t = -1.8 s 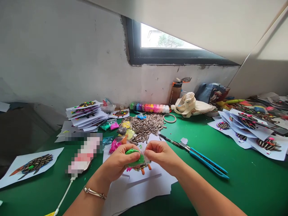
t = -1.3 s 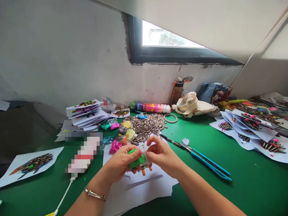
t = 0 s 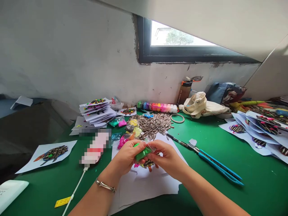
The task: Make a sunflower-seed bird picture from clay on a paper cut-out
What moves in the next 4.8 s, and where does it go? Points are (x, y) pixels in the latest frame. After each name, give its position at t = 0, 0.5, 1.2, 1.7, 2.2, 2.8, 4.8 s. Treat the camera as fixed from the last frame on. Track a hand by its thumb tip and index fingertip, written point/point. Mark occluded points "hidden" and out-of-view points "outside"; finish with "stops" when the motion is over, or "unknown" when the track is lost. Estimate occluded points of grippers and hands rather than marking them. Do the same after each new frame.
clear bag of green clay: (144, 152) (143, 153) (143, 154) (143, 154) (143, 153) (144, 155) (128, 136)
left hand: (148, 142)/(148, 150) (149, 142)/(148, 150) (150, 142)/(148, 152) (151, 144)/(149, 153) (150, 143)/(146, 150) (152, 145)/(148, 153) (134, 136)/(132, 132)
right hand: (147, 155)/(143, 150) (148, 154)/(144, 151) (148, 154)/(146, 155) (152, 156)/(153, 158) (153, 154)/(150, 155) (154, 156)/(156, 157) (159, 138)/(160, 143)

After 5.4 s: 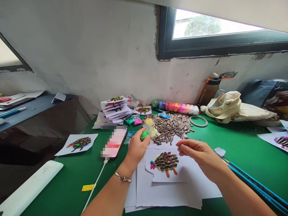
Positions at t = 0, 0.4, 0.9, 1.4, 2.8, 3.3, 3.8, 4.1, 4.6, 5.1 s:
right hand: (179, 144)/(176, 145) (181, 143)/(182, 148) (181, 142)/(184, 146) (177, 147)/(181, 152) (171, 162)/(170, 165) (173, 158)/(172, 165) (176, 160)/(175, 170) (181, 161)/(176, 170) (181, 158)/(177, 168) (176, 159)/(176, 170)

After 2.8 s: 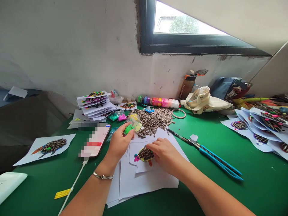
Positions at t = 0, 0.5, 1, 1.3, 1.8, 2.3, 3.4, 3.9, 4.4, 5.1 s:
right hand: (154, 153)/(152, 157) (155, 150)/(155, 156) (157, 151)/(156, 160) (161, 151)/(157, 160) (162, 148)/(158, 158) (158, 150)/(158, 160) (154, 153)/(152, 162) (153, 153)/(153, 163) (155, 153)/(153, 160) (156, 151)/(156, 160)

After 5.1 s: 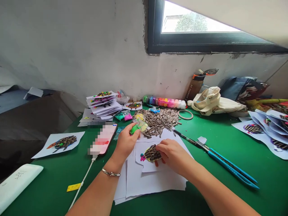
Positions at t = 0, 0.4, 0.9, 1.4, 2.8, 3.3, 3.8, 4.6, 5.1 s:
clear bag of green clay: (135, 128) (135, 129) (136, 129) (141, 133) (141, 129) stops
left hand: (140, 129)/(138, 124) (138, 131)/(137, 125) (137, 131)/(136, 122) (148, 134)/(146, 125) (160, 144)/(158, 146) (159, 142)/(155, 146) (157, 139)/(154, 142) (155, 138)/(152, 140) (154, 137)/(152, 138)
right hand: (162, 151)/(162, 160) (163, 149)/(156, 152) (162, 148)/(157, 153) (161, 146)/(156, 149) (161, 144)/(157, 144) (163, 142)/(163, 145) (163, 142)/(164, 150) (165, 146)/(163, 151) (163, 149)/(162, 159)

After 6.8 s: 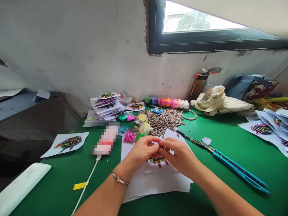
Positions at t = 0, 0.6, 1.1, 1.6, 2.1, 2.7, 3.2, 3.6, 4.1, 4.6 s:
left hand: (165, 145)/(163, 143) (157, 138)/(155, 137) (155, 136)/(154, 136) (155, 136)/(153, 136) (155, 136)/(153, 136) (153, 137)/(153, 136) (153, 138)/(154, 138) (153, 142)/(156, 144) (154, 147)/(157, 152) (154, 150)/(157, 157)
right hand: (161, 149)/(157, 152) (166, 148)/(166, 149) (166, 153)/(164, 162) (164, 152)/(163, 159) (167, 154)/(165, 163) (167, 155)/(163, 163) (166, 154)/(162, 163) (164, 155)/(162, 162) (164, 155)/(161, 163) (161, 154)/(160, 162)

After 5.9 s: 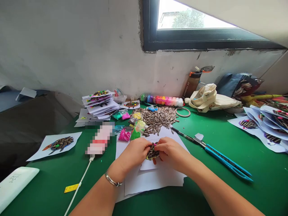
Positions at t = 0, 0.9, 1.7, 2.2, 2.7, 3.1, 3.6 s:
left hand: (149, 147)/(150, 154) (149, 148)/(150, 153) (149, 148)/(151, 154) (149, 148)/(151, 154) (149, 146)/(150, 154) (146, 144)/(150, 147) (147, 146)/(152, 152)
right hand: (161, 152)/(155, 161) (159, 153)/(154, 162) (162, 151)/(155, 160) (160, 151)/(154, 161) (161, 152)/(153, 161) (166, 144)/(160, 150) (165, 148)/(160, 156)

